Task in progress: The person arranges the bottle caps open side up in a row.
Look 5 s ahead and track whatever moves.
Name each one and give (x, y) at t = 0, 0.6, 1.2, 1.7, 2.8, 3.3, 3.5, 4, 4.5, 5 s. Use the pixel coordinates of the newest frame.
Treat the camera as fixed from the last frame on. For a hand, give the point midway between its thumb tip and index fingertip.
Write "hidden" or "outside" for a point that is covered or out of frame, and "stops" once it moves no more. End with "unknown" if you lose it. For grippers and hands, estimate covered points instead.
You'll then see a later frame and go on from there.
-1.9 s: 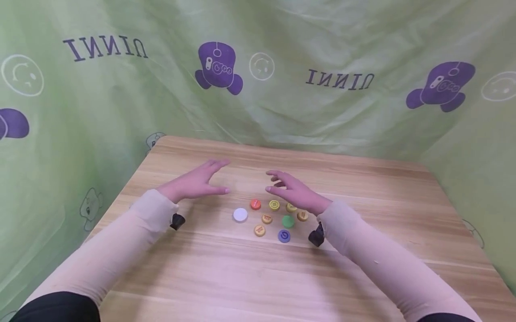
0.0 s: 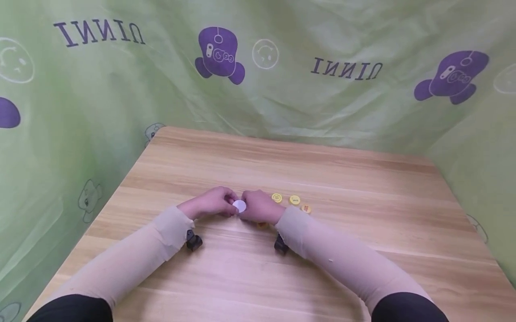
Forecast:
white bottle cap: (239, 206) (238, 177) (246, 170) stops
red bottle cap: (258, 198) (258, 198) (258, 198) (258, 198) (258, 198) (255, 197) (255, 197) (254, 185) (256, 167) (258, 161)
left hand: (238, 210) (236, 178) (241, 167) (241, 170) (247, 190) (253, 201) (253, 201) (253, 188) (251, 167) (254, 160)
right hand: (240, 213) (242, 183) (250, 166) (252, 172) (258, 191) (260, 202) (260, 202) (254, 189) (260, 169) (262, 162)

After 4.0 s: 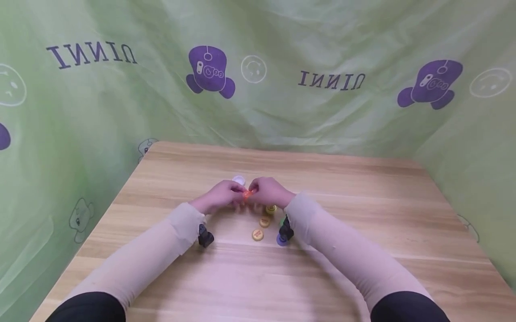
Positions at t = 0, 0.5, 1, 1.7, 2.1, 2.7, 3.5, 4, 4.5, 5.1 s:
red bottle cap: (248, 194) (249, 177) (251, 171) (253, 180) stops
yellow bottle cap with round logo: (271, 208) (271, 208) (271, 208) (271, 208) (271, 208) (271, 208) (271, 208) (269, 206) (269, 202) (266, 184)
left hand: (247, 198) (244, 177) (247, 169) (251, 177) (251, 180) (237, 176) (264, 201) (266, 209) (266, 206) (264, 183)
right hand: (248, 198) (253, 179) (254, 171) (256, 180) (257, 182) (254, 182) (272, 201) (274, 211) (271, 209) (269, 186)

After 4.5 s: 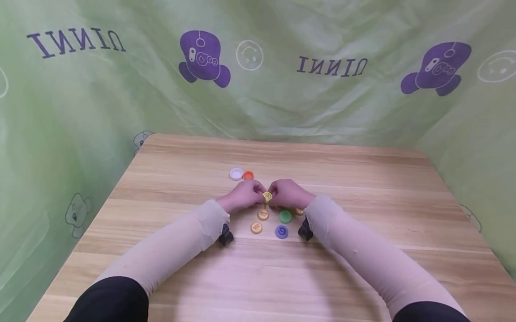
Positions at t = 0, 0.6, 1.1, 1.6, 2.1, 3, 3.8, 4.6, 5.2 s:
yellow bottle cap with round logo: (268, 196) (264, 177) (265, 169) (265, 174) (266, 176) (261, 176) stops
left hand: (265, 199) (262, 176) (260, 166) (262, 170) (264, 174) (250, 184) (253, 183) (275, 194) (283, 203)
right hand: (270, 202) (267, 179) (269, 169) (270, 174) (270, 177) (266, 178) (264, 176) (292, 188) (295, 200)

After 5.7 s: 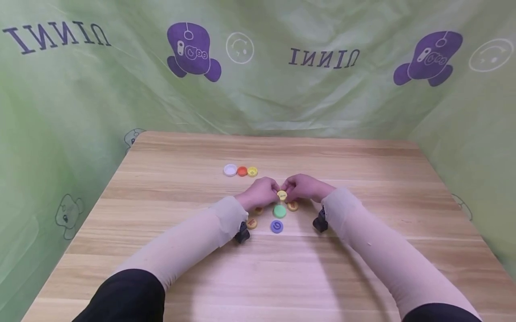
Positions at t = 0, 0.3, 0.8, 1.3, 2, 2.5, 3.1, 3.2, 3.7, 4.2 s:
yellow bottle cap with lettering: (282, 194) (282, 194) (277, 177) (274, 162) (272, 168) (272, 172) (272, 173) (272, 173) (269, 173) (263, 172)
left hand: (278, 197) (279, 197) (275, 174) (269, 157) (268, 161) (272, 166) (272, 168) (272, 168) (253, 159) (247, 164)
right hand: (285, 198) (284, 199) (281, 179) (278, 160) (276, 167) (277, 171) (277, 172) (276, 172) (273, 172) (269, 172)

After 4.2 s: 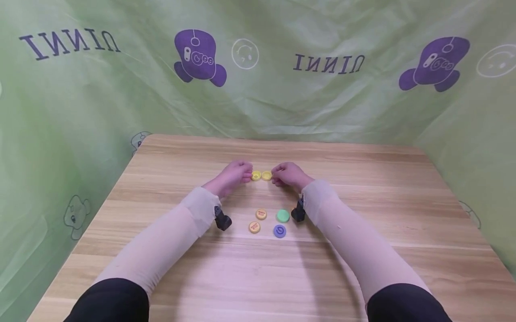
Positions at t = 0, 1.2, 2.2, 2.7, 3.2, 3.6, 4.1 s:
orange bottle cap: (296, 211) (296, 211) (294, 206) (288, 187) (283, 173) stops
left hand: (251, 167) (272, 190) (290, 208) (285, 186) (281, 171) (275, 165) (278, 169)
right hand: (272, 175) (283, 188) (297, 211) (292, 190) (288, 174) (286, 170) (285, 174)

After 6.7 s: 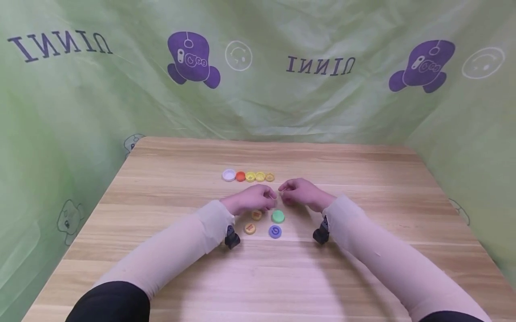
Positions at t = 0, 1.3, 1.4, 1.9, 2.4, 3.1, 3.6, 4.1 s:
green bottle cap: (278, 216) (280, 216) (280, 216) (280, 204) (277, 185) (277, 171) (279, 170) (282, 176)
left hand: (276, 204) (274, 221) (275, 221) (278, 208) (274, 185) (274, 170) (276, 168) (279, 170)
right hand: (281, 195) (284, 221) (284, 222) (283, 211) (280, 190) (281, 168) (284, 169) (286, 173)

